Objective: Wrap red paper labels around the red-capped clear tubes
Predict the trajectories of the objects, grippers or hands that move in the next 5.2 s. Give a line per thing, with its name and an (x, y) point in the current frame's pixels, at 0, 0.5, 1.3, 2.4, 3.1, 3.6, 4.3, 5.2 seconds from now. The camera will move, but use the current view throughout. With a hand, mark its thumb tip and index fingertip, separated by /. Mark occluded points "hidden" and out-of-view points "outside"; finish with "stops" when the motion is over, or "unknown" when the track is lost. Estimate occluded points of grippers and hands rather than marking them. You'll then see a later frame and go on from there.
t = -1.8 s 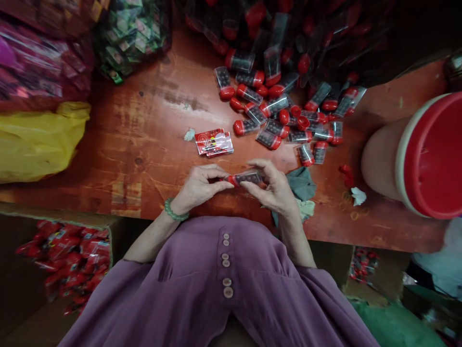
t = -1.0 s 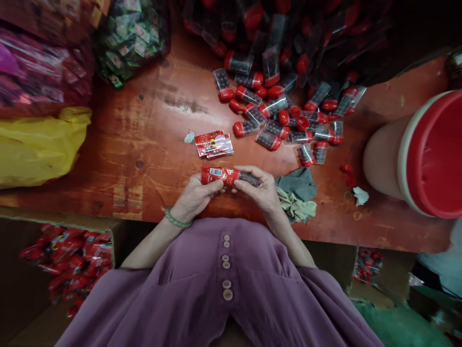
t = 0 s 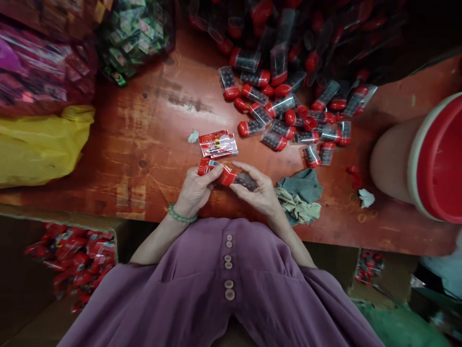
red-capped clear tube: (239, 180) (239, 175) (237, 178) (227, 170) (228, 171) (225, 164) (219, 172) hidden
red printed label sleeve: (214, 170) (215, 167) (216, 170) (209, 151) (209, 151) (211, 152) (212, 171) hidden
left hand: (225, 166)/(221, 169) (228, 168)/(224, 171) (231, 178)/(227, 172) (223, 162)/(222, 169) (225, 163)/(226, 163) (227, 163)/(225, 162) (225, 179)/(229, 187) unknown
right hand: (230, 185)/(227, 163) (229, 180)/(226, 165) (229, 185)/(223, 169) (232, 179)/(226, 164) (234, 178)/(228, 172) (232, 173)/(228, 167) (227, 176)/(231, 174) (226, 157)/(220, 145)

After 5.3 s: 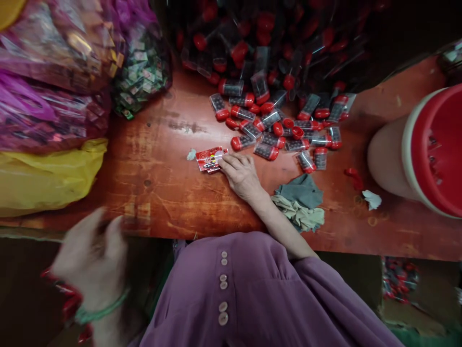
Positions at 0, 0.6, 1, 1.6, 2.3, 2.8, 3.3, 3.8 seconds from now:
red-capped clear tube: (266, 151) (266, 151) (273, 141) (262, 173) (248, 186) (247, 192) (251, 194) (249, 197)
red printed label sleeve: (211, 157) (211, 157) (211, 157) (219, 157) (225, 185) (226, 191) stops
left hand: (144, 214)/(136, 191) (218, 169)/(227, 165) (227, 163)/(227, 160) (227, 163)/(224, 168) (236, 189)/(234, 186) (237, 192)/(238, 190) (238, 193)/(238, 193) (238, 198)/(237, 199)
right hand: (223, 169)/(216, 161) (250, 161)/(245, 155) (263, 159)/(256, 142) (260, 176)/(258, 172) (250, 191)/(245, 185) (247, 196)/(236, 188) (249, 197)/(233, 187) (246, 200)/(229, 192)

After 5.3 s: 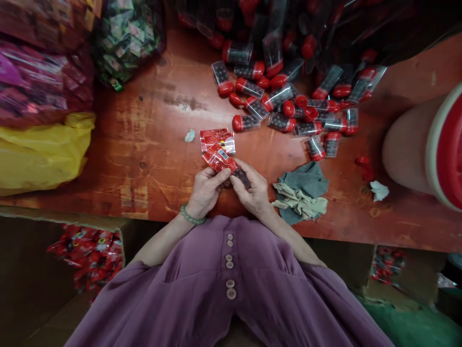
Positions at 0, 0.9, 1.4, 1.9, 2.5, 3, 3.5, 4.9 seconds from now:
red-capped clear tube: (238, 174) (233, 166) (227, 162) (226, 160) (218, 170) hidden hidden hidden
red printed label sleeve: (218, 160) (214, 151) (209, 143) (210, 145) (208, 165) hidden hidden hidden
red-capped clear tube: (245, 122) (245, 122) (245, 122) (245, 122) (245, 122) (245, 122) (245, 122) (265, 141)
left hand: (231, 169)/(230, 170) (226, 158)/(227, 159) (223, 154)/(225, 155) (226, 156)/(225, 159) (223, 170)/(229, 176) unknown
right hand: (232, 177)/(229, 159) (229, 170)/(230, 154) (231, 167)/(227, 167) (227, 167)/(226, 165) (219, 181)/(229, 179) (214, 181)/(222, 174) (226, 153)/(220, 146) (252, 149)/(256, 133)

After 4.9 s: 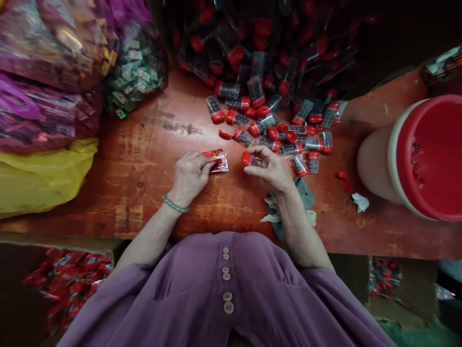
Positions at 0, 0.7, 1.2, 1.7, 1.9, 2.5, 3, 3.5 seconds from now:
red-capped clear tube: (253, 161) (245, 198) (239, 197) (232, 197) (226, 191) (215, 186) (214, 186) (212, 181)
red printed label sleeve: (214, 158) (224, 193) (225, 197) (214, 185) (207, 183) (191, 176) (188, 175) (189, 167)
left hand: (214, 162)/(213, 166) (221, 193)/(224, 194) (224, 200)/(232, 195) (225, 202)/(227, 184) (211, 197)/(211, 179) (209, 184)/(207, 181) (205, 180)/(207, 176) (205, 174)/(206, 176)
right hand: (242, 169)/(246, 154) (240, 195)/(232, 183) (230, 193)/(228, 189) (232, 182)/(229, 187) (230, 182)/(223, 181) (217, 195)/(211, 180) (214, 193)/(210, 181) (209, 184)/(209, 176)

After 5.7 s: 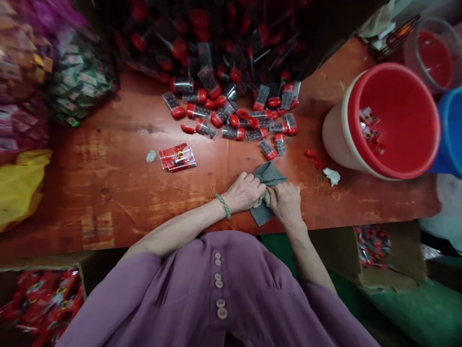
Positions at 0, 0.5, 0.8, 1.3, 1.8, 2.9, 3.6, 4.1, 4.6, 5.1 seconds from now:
red-capped clear tube: (206, 128) (206, 128) (206, 128) (206, 132) (202, 152) (177, 153) (177, 159) (204, 158) stops
left hand: (261, 190)/(258, 190) (237, 178)/(238, 173) (182, 168)/(187, 153) (178, 161)/(181, 161) (196, 158)/(197, 150) (177, 142)/(186, 150) (162, 122)/(196, 152) (174, 167)/(188, 167) unknown
right hand: (268, 188)/(270, 195) (265, 193)/(270, 198) (241, 165)/(246, 171) (202, 138)/(200, 124) (195, 158)/(199, 142) (175, 187)/(173, 132) (171, 175)/(171, 142) (197, 176)/(200, 141) (196, 150)/(201, 144) (195, 155)/(201, 151)

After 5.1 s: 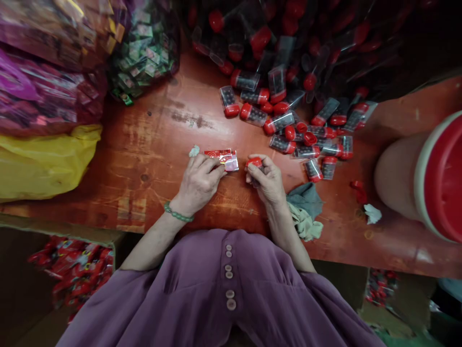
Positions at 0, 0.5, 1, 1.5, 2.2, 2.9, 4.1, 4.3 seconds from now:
red-capped clear tube: (255, 170) (238, 166) (241, 167) (264, 209) (248, 207) (230, 199) (224, 196) (221, 198)
red printed label sleeve: (223, 160) (222, 157) (224, 162) (234, 195) (231, 196) (210, 193) (195, 185) (197, 190)
left hand: (225, 172)/(228, 170) (225, 168)/(224, 163) (217, 165)/(218, 169) (228, 195)/(230, 194) (229, 206)/(238, 203) (223, 204)/(227, 199) (205, 191)/(209, 187) (214, 192)/(213, 187)
right hand: (247, 165)/(249, 159) (229, 171)/(226, 159) (230, 174)/(231, 157) (257, 197)/(248, 180) (238, 194)/(232, 194) (229, 196)/(223, 187) (219, 202)/(216, 185) (217, 206)/(213, 191)

